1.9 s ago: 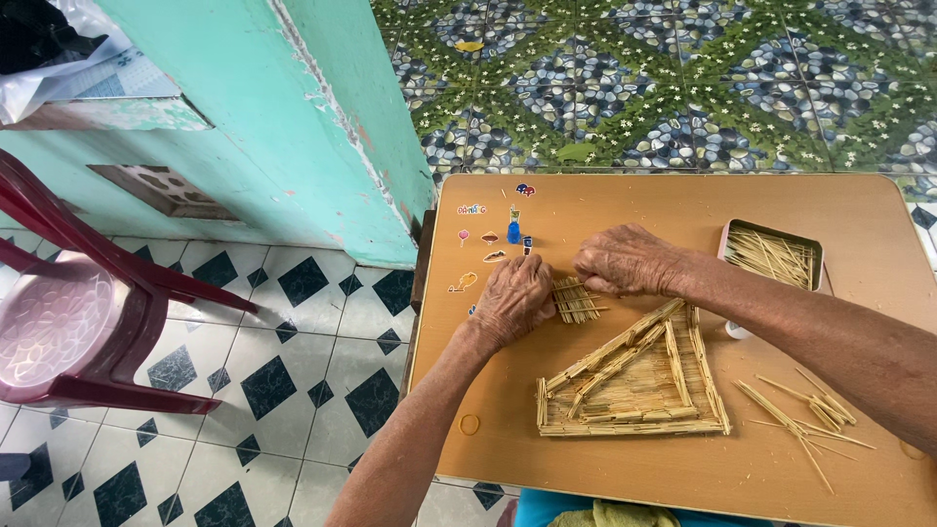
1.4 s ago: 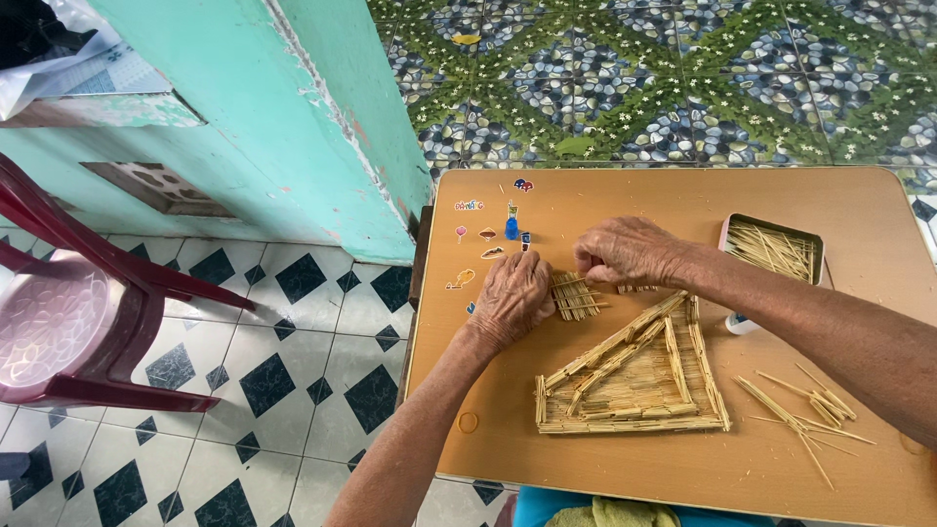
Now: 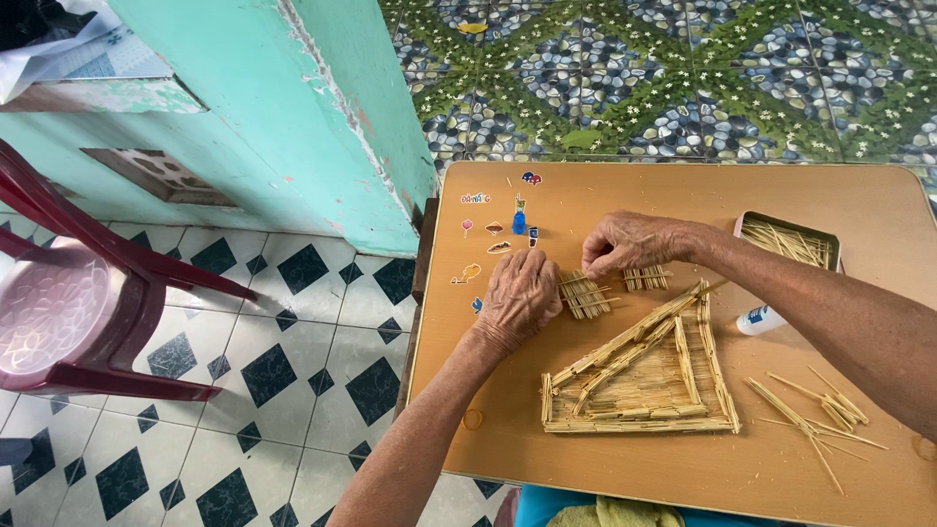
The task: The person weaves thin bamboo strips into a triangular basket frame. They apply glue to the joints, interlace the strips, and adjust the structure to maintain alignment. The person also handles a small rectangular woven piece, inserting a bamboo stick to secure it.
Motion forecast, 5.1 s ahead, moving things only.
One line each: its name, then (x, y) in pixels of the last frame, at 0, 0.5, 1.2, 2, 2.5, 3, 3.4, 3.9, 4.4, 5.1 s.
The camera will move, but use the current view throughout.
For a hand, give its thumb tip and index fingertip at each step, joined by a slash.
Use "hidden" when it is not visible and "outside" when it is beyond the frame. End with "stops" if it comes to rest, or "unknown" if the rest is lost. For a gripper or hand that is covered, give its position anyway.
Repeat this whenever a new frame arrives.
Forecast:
small woven bamboo panel: (584, 296) (585, 289) (589, 274) (586, 274) (603, 274) (620, 300) (630, 327) (661, 361) (663, 392) (644, 403)
left hand: (546, 290)/(547, 281) (543, 278)/(542, 278) (558, 264)/(556, 266) (557, 259)/(554, 258) (564, 253)/(565, 256) (594, 271)/(582, 279) (603, 296)/(592, 300) (637, 330)/(620, 333) (634, 364)/(617, 365) (616, 366)/(601, 370)
right hand: (585, 278)/(591, 279) (583, 271)/(595, 275) (590, 256)/(608, 263) (588, 255)/(608, 261) (601, 258)/(638, 258) (618, 275)/(643, 283) (641, 302)/(646, 305) (677, 333)/(668, 332) (684, 361)/(667, 363) (631, 357)/(623, 358)

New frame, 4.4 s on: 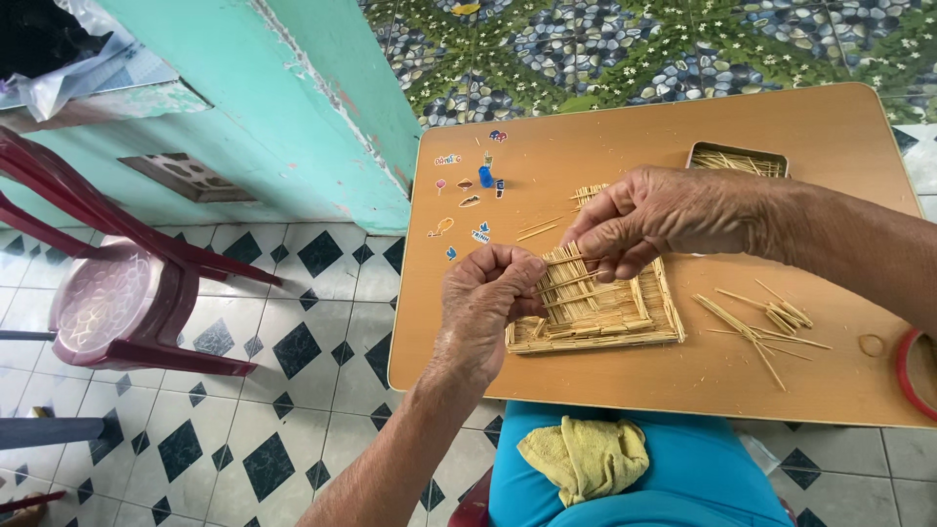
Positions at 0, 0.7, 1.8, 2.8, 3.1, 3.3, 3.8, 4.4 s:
small woven bamboo panel: (568, 281) (556, 293) (544, 283) (511, 266) (508, 269) (507, 262) (514, 261) (523, 280)
left hand: (542, 259)/(532, 264) (526, 261)/(518, 269) (519, 252)/(510, 261) (499, 250)/(491, 249) (495, 253)/(490, 253) (493, 246)/(487, 246) (502, 250)/(497, 252) (515, 274)/(510, 273)
right hand: (579, 249)/(574, 258) (543, 256)/(542, 261) (533, 257)/(533, 253) (502, 244)/(502, 245) (500, 249)/(501, 250) (502, 240)/(499, 241) (505, 243)/(507, 244) (518, 268)/(520, 269)

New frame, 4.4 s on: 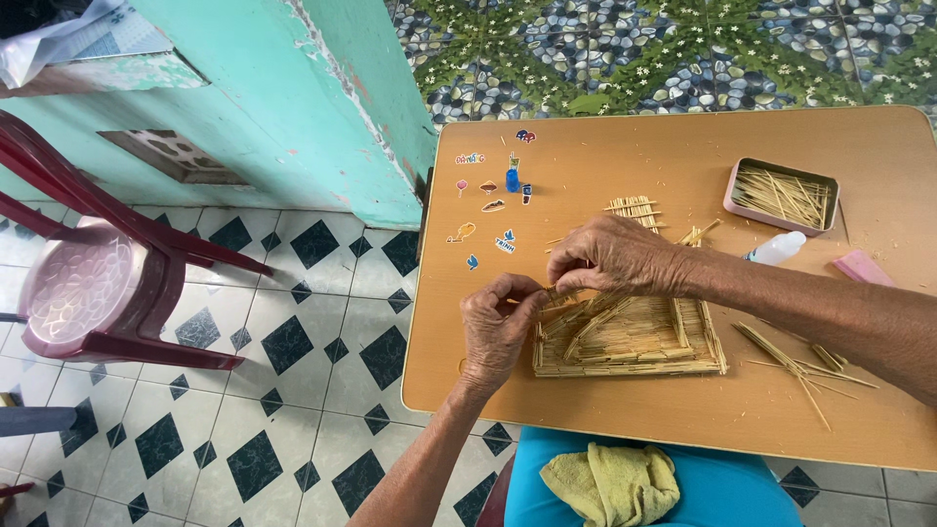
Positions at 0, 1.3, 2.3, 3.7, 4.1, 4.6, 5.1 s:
small woven bamboo panel: (558, 300) (561, 307) (565, 309) (556, 312) (553, 304) (548, 296) (541, 289)
left hand: (549, 293)/(543, 291) (555, 312)/(544, 303) (535, 305)/(544, 304) (544, 310)/(544, 305) (538, 295)/(538, 292) (543, 289)/(535, 286) (529, 283)/(527, 279)
right hand: (553, 287)/(555, 287) (558, 296)/(552, 296) (562, 296)/(555, 299) (562, 318)/(550, 300) (545, 293)/(539, 289) (540, 277)/(535, 280) (532, 269)/(531, 271)

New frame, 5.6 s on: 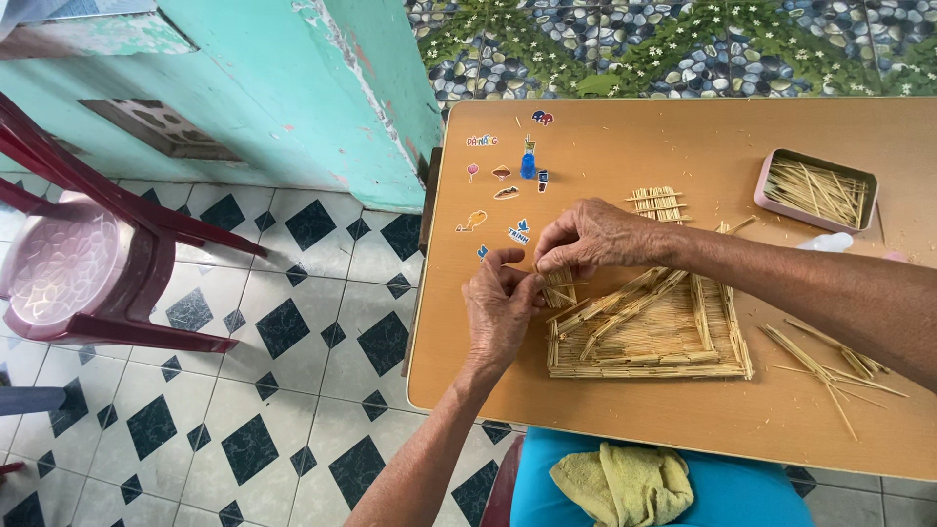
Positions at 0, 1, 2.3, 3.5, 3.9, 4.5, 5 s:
small woven bamboo panel: (558, 285) (568, 258) (592, 240) (597, 236) (596, 231) (576, 235) (567, 233)
left hand: (537, 277)/(523, 256) (534, 274)/(533, 264) (569, 270)/(561, 242) (609, 216)/(600, 236) (605, 221)/(599, 238) (583, 230)/(584, 247) (575, 227)/(577, 243)
right hand: (538, 272)/(535, 268) (547, 240)/(547, 242) (576, 212)/(573, 216) (580, 198)/(579, 199) (618, 182)/(591, 180) (617, 224)/(587, 202) (597, 224)/(587, 162)

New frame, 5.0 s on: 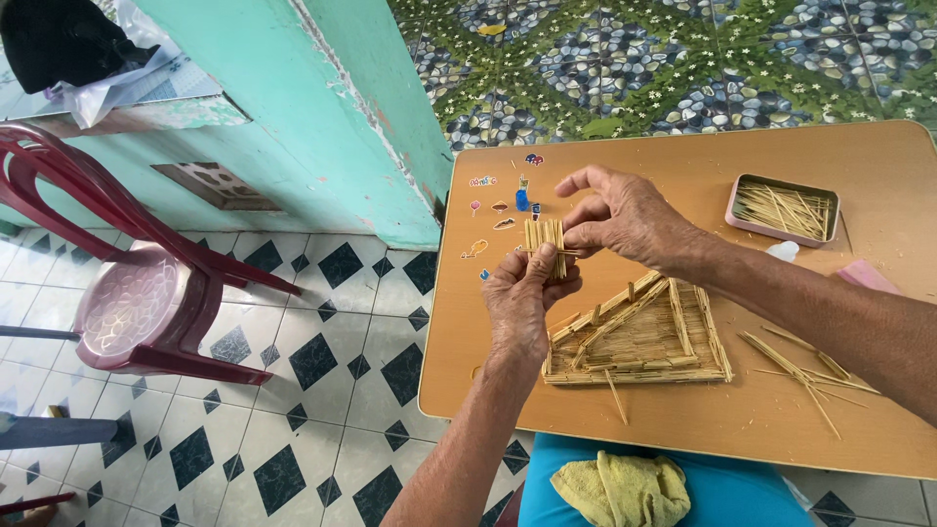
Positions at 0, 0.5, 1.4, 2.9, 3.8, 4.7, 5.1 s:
right hand: (568, 239)/(558, 189) (561, 241)/(557, 214) (560, 255)/(554, 217) (567, 234)/(563, 212) (548, 238)/(551, 245) (551, 257)/(545, 246) (552, 252)/(548, 241)

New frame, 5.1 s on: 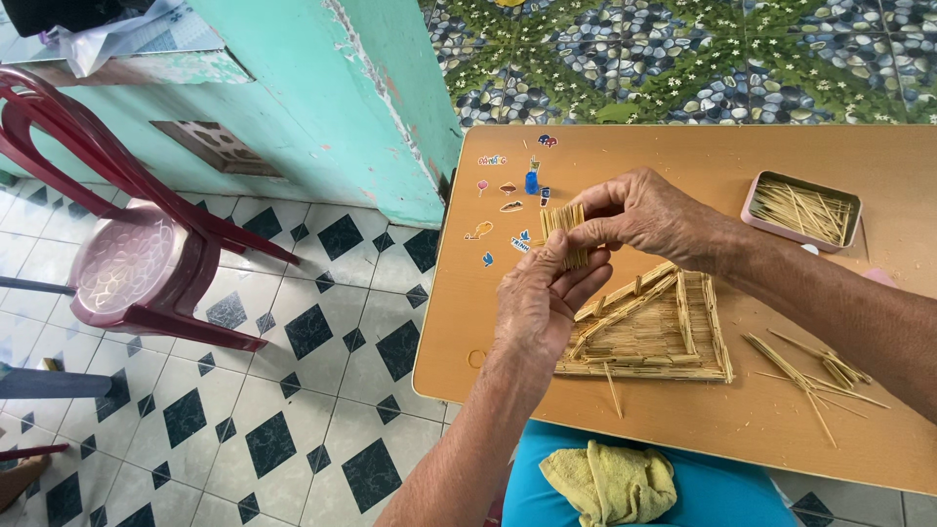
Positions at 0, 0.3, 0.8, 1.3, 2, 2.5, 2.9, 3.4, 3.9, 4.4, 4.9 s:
left hand: (562, 230)/(565, 247) (573, 244)/(573, 246) (583, 254)/(589, 247) (585, 248)/(585, 236) (565, 219)/(567, 239) (560, 221)/(565, 237) (551, 226)/(557, 241) (549, 227)/(553, 240) (558, 226)/(557, 239) stops
right hand: (561, 239)/(558, 227) (563, 244)/(560, 230) (570, 249)/(561, 237) (581, 233)/(574, 225) (577, 229)/(566, 215) (580, 218)/(578, 205) (586, 216)/(582, 221) (582, 229)/(580, 224) (586, 230)/(583, 224) (589, 229)/(586, 229) (585, 233)/(578, 231)

